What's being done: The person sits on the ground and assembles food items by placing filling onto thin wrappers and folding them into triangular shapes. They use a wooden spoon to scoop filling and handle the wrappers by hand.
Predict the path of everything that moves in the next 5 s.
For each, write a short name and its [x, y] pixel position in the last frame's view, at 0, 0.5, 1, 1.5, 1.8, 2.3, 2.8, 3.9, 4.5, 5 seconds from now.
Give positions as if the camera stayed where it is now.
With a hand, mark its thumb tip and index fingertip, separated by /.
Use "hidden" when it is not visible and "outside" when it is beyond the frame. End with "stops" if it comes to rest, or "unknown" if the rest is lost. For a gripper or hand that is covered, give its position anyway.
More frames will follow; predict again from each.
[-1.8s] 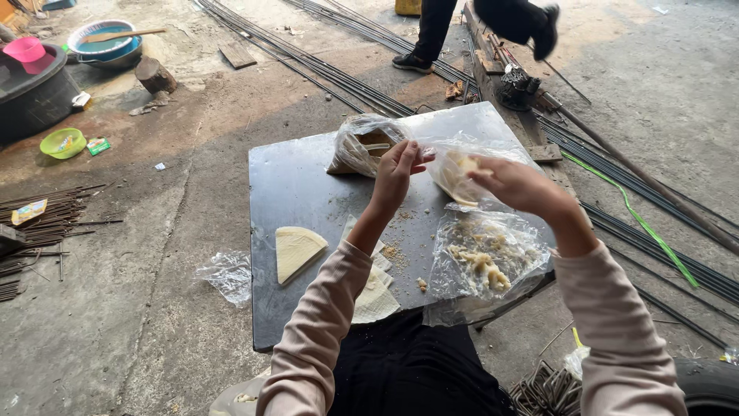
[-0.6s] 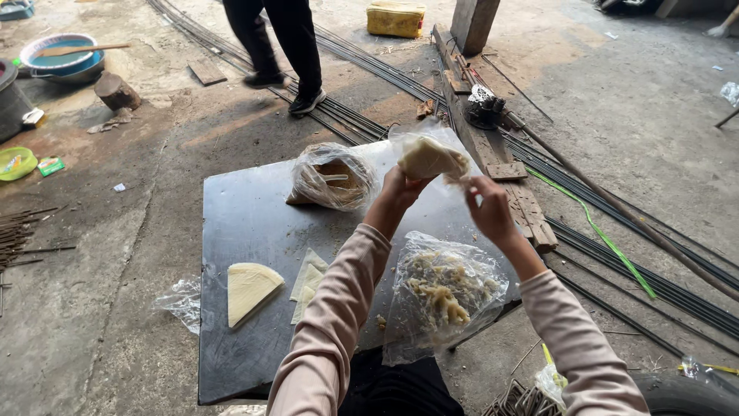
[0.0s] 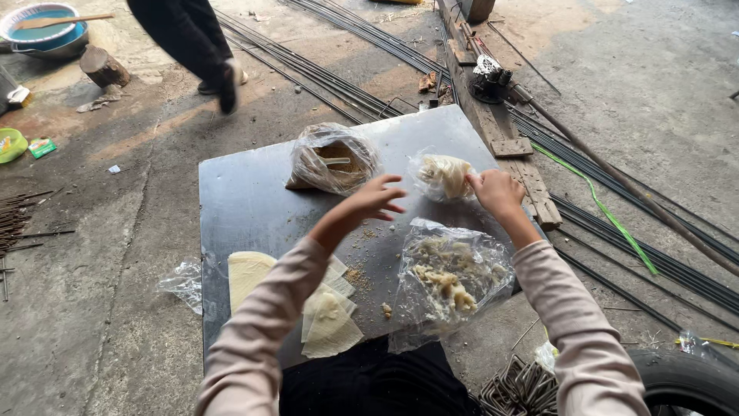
small clear bag of pale wrappers: [445, 177] [381, 194] stops
wooden spoon: [336, 161] [336, 161] [336, 161] [336, 161] [336, 161] [336, 161] hidden [341, 287] [343, 314] [344, 316]
left hand: [407, 190]/[402, 178] [246, 353]/[249, 343] [257, 330]/[255, 324] [227, 382]/[218, 374] [243, 349]/[237, 340] [271, 316]/[268, 303] [332, 344]/[329, 327] [322, 332]/[317, 333] [323, 337]/[319, 334] [326, 337]/[322, 332]
right hand: [465, 176]/[482, 188] [656, 297]/[649, 291] [435, 396]/[442, 379] [483, 346]/[486, 336] [511, 316]/[515, 307] [423, 207]/[417, 197] [349, 162]/[348, 159] [374, 279]/[366, 278] [375, 310]/[366, 303] [377, 313]/[369, 305]

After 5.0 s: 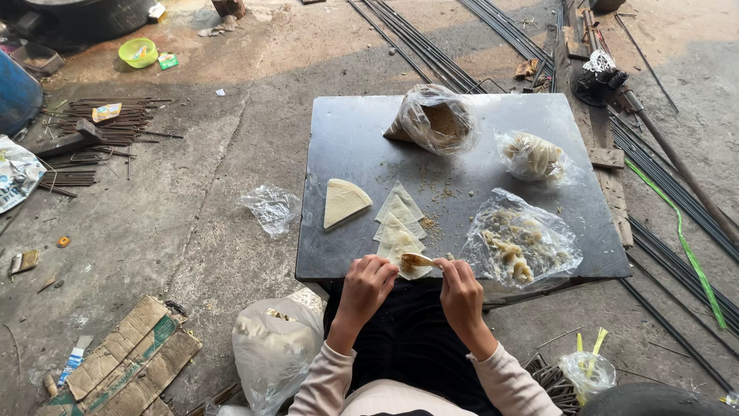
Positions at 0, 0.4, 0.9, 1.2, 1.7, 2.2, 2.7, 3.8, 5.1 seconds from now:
wooden spoon: [420, 261] [430, 254] [445, 238] stops
thin triangular wrapper: [412, 267] [408, 260] [410, 251] stops
left hand: [396, 277]/[395, 272] [399, 278]/[401, 270] [401, 283]/[404, 269] [400, 284]/[402, 270] [402, 268]/[399, 262] [403, 267]/[402, 260] [402, 264]/[400, 261] [404, 258]/[400, 251] [404, 260]/[401, 251]
right hand: [445, 268]/[441, 259] [453, 263]/[449, 258] [445, 263]/[452, 253] [419, 277]/[420, 263] [410, 269]/[412, 262] [408, 268]/[411, 257] [410, 265]/[411, 258] [411, 258]/[408, 247] [412, 258]/[412, 250]

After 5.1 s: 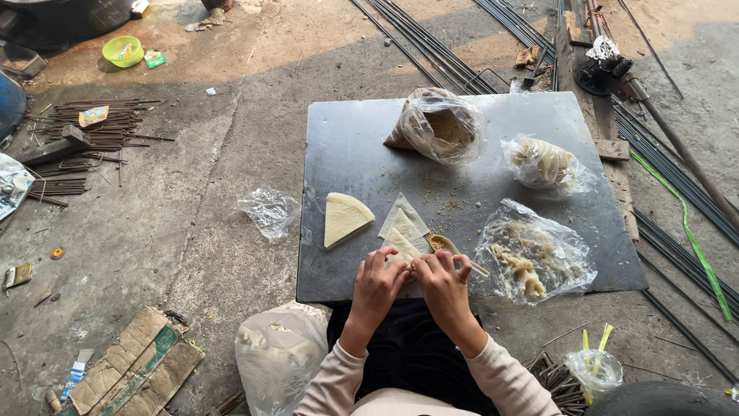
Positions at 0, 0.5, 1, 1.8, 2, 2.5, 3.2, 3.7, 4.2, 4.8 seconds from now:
thin triangular wrapper: [411, 267] [410, 266] [403, 262] [346, 320] [306, 329] [403, 310] [488, 226] stops
left hand: [408, 273]/[404, 264] [407, 274]/[405, 263] [402, 274]/[396, 260] [341, 329]/[340, 318] [300, 332]/[301, 326] [391, 316]/[390, 303] [317, 326]/[319, 326] [311, 380]/[264, 357] [231, 358]/[223, 355] [181, 324]/[180, 319]
right hand: [416, 271]/[416, 263] [415, 271]/[412, 261] [408, 270]/[411, 249] [348, 329]/[348, 314] [354, 327]/[349, 305] [415, 326]/[416, 295] [453, 292]/[451, 284] [303, 368]/[288, 363] [296, 344]/[273, 340] [306, 327]/[287, 317]

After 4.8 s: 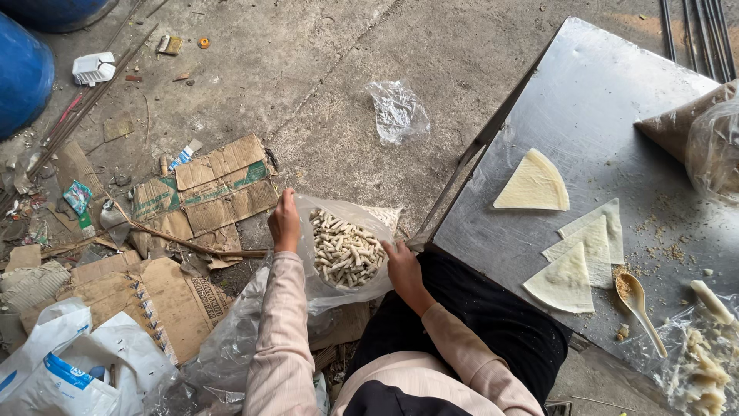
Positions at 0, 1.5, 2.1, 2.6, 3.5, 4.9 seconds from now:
large clear bag of finished rolls: [342, 250] [344, 260] [356, 278] [353, 279] [354, 258] [368, 285]
left hand: [292, 190]/[291, 185] [318, 230]/[324, 234] [346, 280]/[344, 283] [331, 259]/[322, 258] [357, 235]/[356, 236] [489, 297]/[499, 283]
right hand: [392, 257]/[381, 238] [395, 266]/[390, 245] [374, 258]/[374, 249] [374, 253]/[376, 248] [369, 242]/[372, 244] [507, 321]/[522, 312]

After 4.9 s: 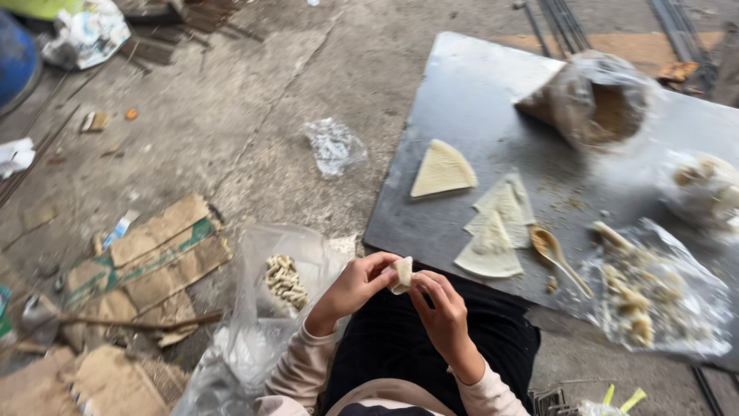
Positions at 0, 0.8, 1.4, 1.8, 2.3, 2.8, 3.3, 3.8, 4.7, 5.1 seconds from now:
small rolled wrapper with filling: [402, 275] [427, 246] [429, 243] [430, 242] [433, 241] [438, 238] stops
left hand: [394, 274]/[402, 263] [423, 235]/[417, 229] [426, 263]/[423, 254] [427, 251]/[426, 244] [432, 260]/[426, 254] [435, 257]/[432, 250] [440, 255]/[436, 243] [438, 248]/[434, 240] [575, 292]/[585, 276] [578, 285]/[584, 272]
right hand: [410, 287]/[416, 274] [435, 265]/[441, 259] [435, 266]/[437, 256] [435, 253]/[437, 249] [562, 279]/[557, 267] [607, 327]/[589, 290] [596, 310]/[589, 281] [608, 306]/[599, 275] [612, 315]/[590, 287] [621, 315]/[606, 308]

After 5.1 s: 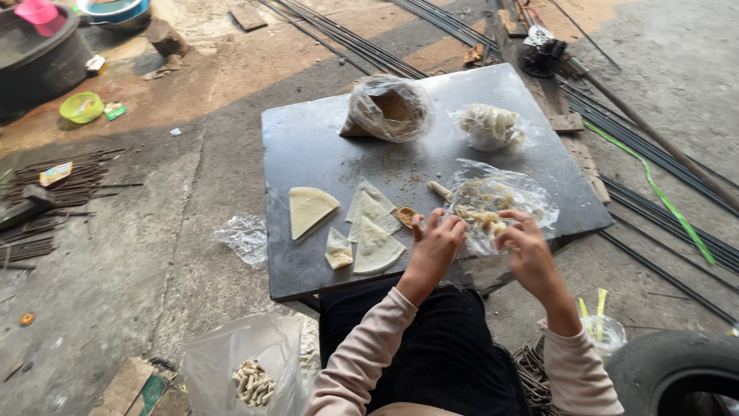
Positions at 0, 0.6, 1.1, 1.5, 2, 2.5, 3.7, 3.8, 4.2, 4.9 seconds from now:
left hand: [468, 239]/[467, 226] [340, 280]/[335, 265] [338, 268]/[334, 257] [335, 262]/[331, 259] [332, 255]/[331, 252] [331, 254]/[329, 247] [329, 257]/[325, 253] [329, 255]/[323, 251] [325, 253]/[320, 247] [325, 253]/[321, 243]
right hand: [508, 246]/[494, 247] [366, 237]/[334, 239] [364, 223]/[340, 212] [343, 267]/[343, 257] [341, 259]/[342, 254] [341, 250]/[337, 245] [333, 253]/[335, 250] [333, 250]/[335, 248] [334, 248]/[330, 243] [331, 246]/[328, 240]

